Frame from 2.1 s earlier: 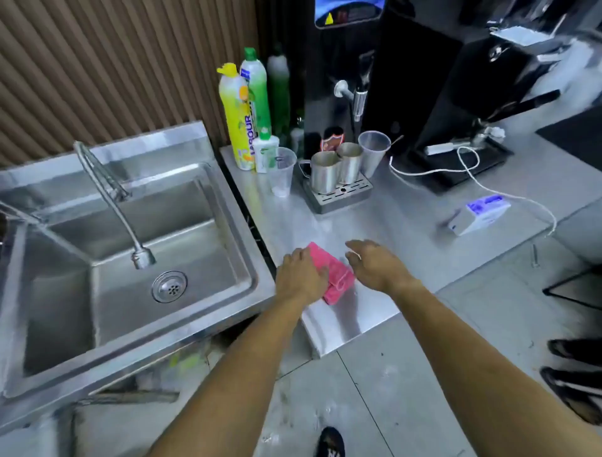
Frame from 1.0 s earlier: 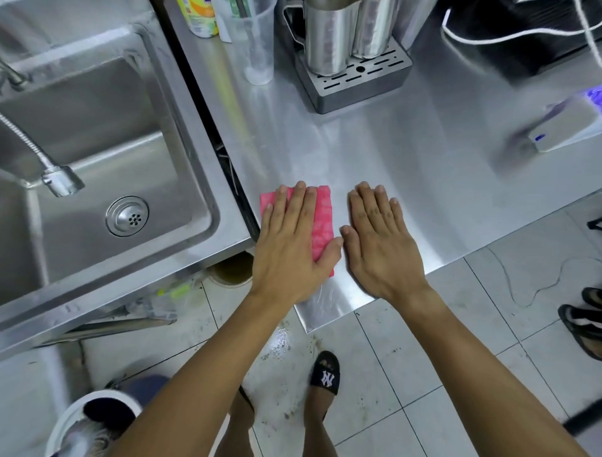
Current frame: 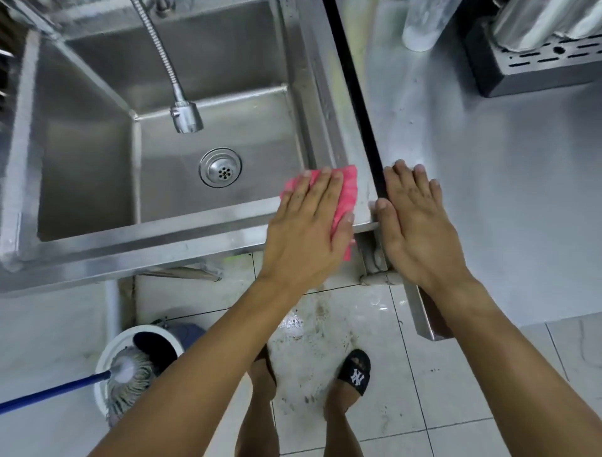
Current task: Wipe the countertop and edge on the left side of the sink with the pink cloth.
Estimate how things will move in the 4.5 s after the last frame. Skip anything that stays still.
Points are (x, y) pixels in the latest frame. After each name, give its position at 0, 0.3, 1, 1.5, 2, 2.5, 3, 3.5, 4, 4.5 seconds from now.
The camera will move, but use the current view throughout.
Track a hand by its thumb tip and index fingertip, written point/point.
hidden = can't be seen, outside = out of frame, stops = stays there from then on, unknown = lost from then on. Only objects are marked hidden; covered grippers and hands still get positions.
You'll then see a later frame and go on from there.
pink cloth: (325, 203) (312, 200) (312, 201) (266, 212) (117, 243) (83, 250) (61, 249) (72, 249) outside (12, 197)
left hand: (332, 215)/(318, 177) (332, 202)/(315, 170) (332, 214)/(325, 178) (290, 222)/(282, 186) (142, 236)/(143, 204) (97, 250)/(94, 218) (97, 239)/(82, 218) (91, 262)/(92, 227) (5, 235)/(4, 201) (21, 198)/(18, 167)
right hand: (390, 201)/(396, 167) (398, 197)/(410, 163) (395, 200)/(411, 164) (388, 200)/(409, 166) (227, 238)/(234, 204) (210, 243)/(219, 209) (170, 245)/(171, 212) (160, 240)/(168, 210) (122, 241)/(138, 211) (95, 250)/(103, 220)

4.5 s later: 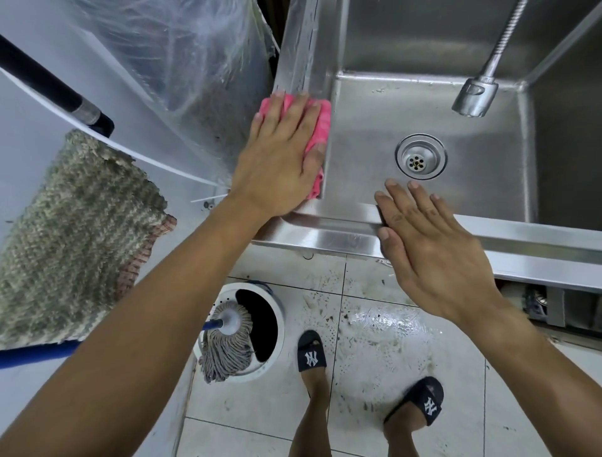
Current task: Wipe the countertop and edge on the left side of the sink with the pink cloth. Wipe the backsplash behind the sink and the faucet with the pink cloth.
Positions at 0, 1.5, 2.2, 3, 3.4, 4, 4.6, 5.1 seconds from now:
pink cloth: (295, 139) (284, 102) (295, 78) (302, 33) outside outside outside outside
left hand: (314, 144)/(307, 106) (298, 204)/(291, 164) (307, 180)/(293, 144) (313, 182)/(296, 142) (318, 153)/(300, 117) (321, 122)/(304, 87) (326, 107)/(310, 69) (324, 69)/(312, 34)
right hand: (392, 230)/(388, 194) (296, 97)/(286, 64) (296, 105)/(261, 78) (291, 53)/(272, 26) outside outside outside outside

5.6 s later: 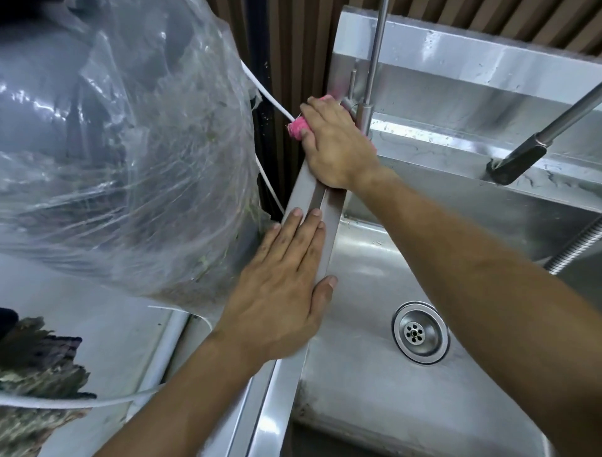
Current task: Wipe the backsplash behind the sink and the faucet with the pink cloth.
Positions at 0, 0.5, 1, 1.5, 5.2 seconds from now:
pink cloth: (322, 122) (324, 123) (322, 140) (317, 151) hidden
left hand: (327, 274)/(317, 220) (329, 275)/(324, 225) (329, 274)/(324, 226) (332, 274)/(326, 225) (358, 170)/(346, 133)
right hand: (307, 132)/(310, 109) (304, 130)/(312, 102) (320, 155)/(322, 127) (310, 163)/(301, 143) unknown

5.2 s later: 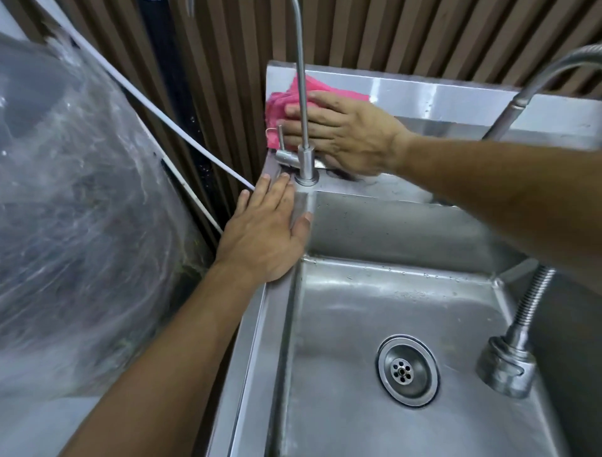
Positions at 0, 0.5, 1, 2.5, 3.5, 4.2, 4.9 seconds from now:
pink cloth: hidden (343, 89) (391, 101) (374, 174) (374, 175) (338, 172) (340, 161)

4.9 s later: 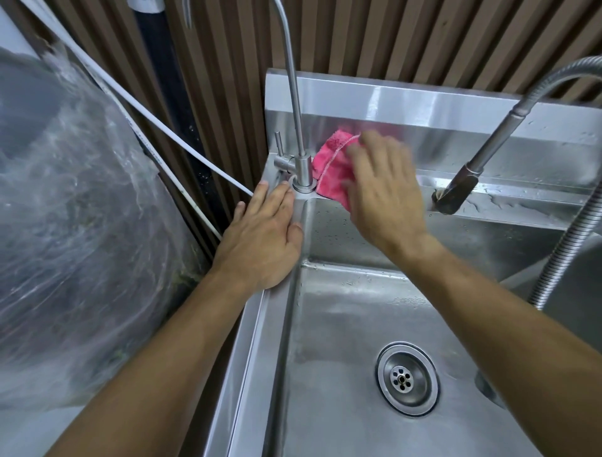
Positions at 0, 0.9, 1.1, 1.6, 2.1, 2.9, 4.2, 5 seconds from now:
pink cloth: (340, 168) (350, 145) (401, 139) (426, 128) (396, 191) (396, 185) (399, 189) (514, 113)
left hand: (294, 218)/(290, 184) (299, 221)/(293, 187) (300, 223)/(291, 187) (299, 217)/(293, 184) (299, 219)/(291, 185) (305, 220)/(293, 187) (363, 177)/(359, 131) (408, 146)/(422, 91)
right hand: (343, 183)/(355, 156) (336, 180)/(321, 151) (374, 159)/(391, 119) (400, 141)/(435, 109) (372, 176)/(392, 168) (380, 184)/(388, 179) (378, 192)/(387, 198) (487, 135)/(488, 101)

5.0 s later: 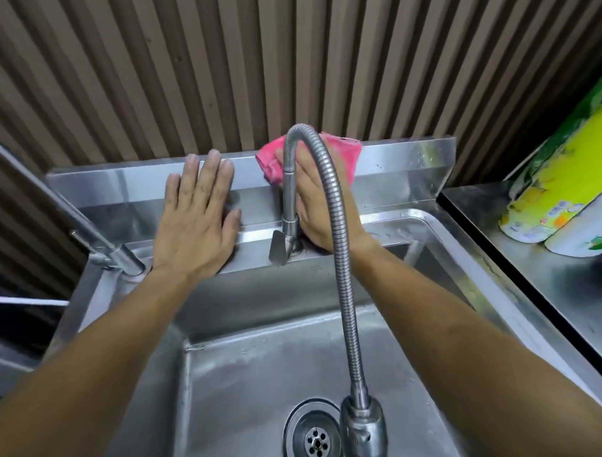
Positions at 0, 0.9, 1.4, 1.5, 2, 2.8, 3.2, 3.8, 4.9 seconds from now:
pink cloth: (310, 162) (315, 147) (347, 150) (355, 151) (386, 154) (401, 164) (333, 189) (326, 193) (338, 172)
left hand: (232, 209)/(221, 159) (237, 219)/(205, 160) (284, 190)/(305, 150) (274, 196)/(298, 158) (288, 174)/(304, 141) (247, 189)/(261, 150) (246, 192)/(259, 151) (225, 217)/(221, 165) (268, 208)/(267, 164)
right hand: (295, 184)/(288, 155) (297, 171)/(292, 143) unknown

